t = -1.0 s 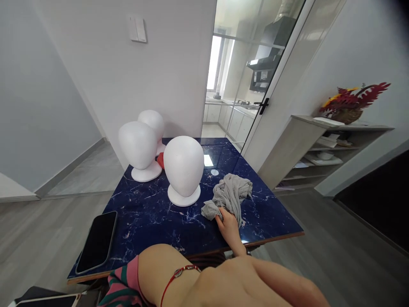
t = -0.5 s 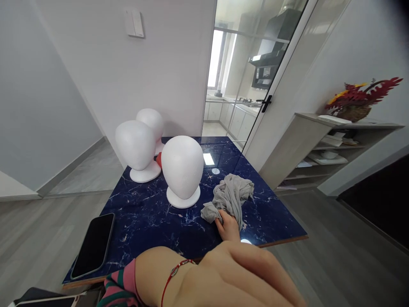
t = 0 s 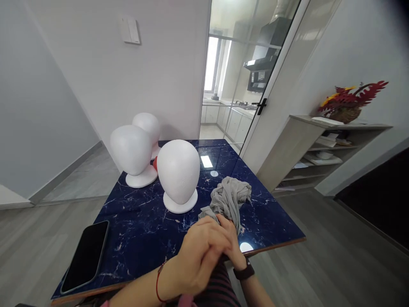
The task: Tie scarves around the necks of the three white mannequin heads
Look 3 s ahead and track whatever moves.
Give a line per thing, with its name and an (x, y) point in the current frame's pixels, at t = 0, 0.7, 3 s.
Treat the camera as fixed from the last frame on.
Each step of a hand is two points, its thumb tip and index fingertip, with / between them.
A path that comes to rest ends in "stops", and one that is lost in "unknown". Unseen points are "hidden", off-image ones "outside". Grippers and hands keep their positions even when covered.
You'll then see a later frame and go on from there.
gray scarf: (227, 200) (223, 216) (181, 133)
left hand: (216, 244)/(226, 251) (184, 257)/(189, 229) unknown
right hand: (216, 223)/(213, 221) (189, 250)/(181, 239) (231, 118)/(232, 120)

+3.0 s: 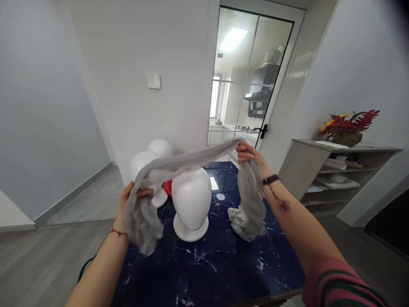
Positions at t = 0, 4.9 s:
gray scarf: (195, 159) (218, 205)
right hand: (240, 145)/(241, 147) (219, 187)/(220, 190)

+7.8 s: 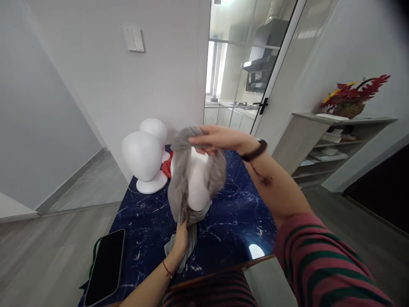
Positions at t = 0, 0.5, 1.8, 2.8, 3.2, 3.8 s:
gray scarf: (180, 179) (191, 212) (204, 234) (190, 230) (191, 223) (191, 231)

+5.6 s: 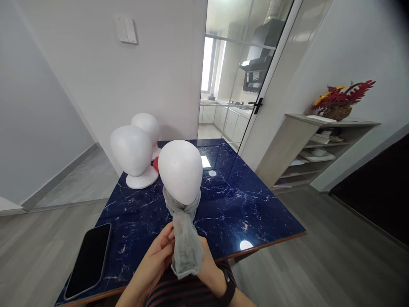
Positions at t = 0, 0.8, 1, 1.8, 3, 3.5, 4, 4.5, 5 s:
gray scarf: (184, 230) (183, 218) (183, 220) (177, 219) (176, 211) (182, 223) (183, 221) (183, 223) (184, 226)
left hand: (181, 243)/(184, 220) (177, 211)/(169, 212) (177, 210)/(171, 207) (172, 224)/(174, 210) (155, 234)/(157, 232) (171, 226)/(170, 224) (181, 213)/(180, 216) (186, 216)/(177, 210) (187, 236)/(173, 218)
right hand: (180, 250)/(178, 242) (179, 244)/(174, 240) (184, 231)/(185, 224) unknown

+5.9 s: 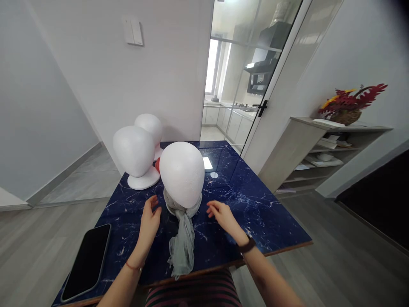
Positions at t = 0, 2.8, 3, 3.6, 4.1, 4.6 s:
white foam mannequin head: (182, 176) hidden hidden hidden (222, 132) (222, 132)

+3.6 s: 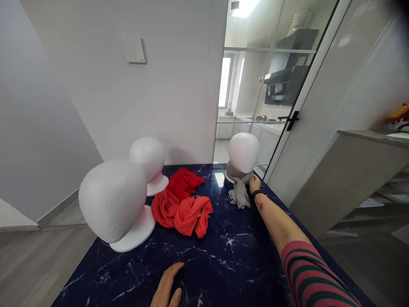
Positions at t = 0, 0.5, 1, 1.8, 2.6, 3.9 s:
coral red scarf: (183, 213) (183, 213) (183, 213) (183, 213) (183, 213) (189, 244)

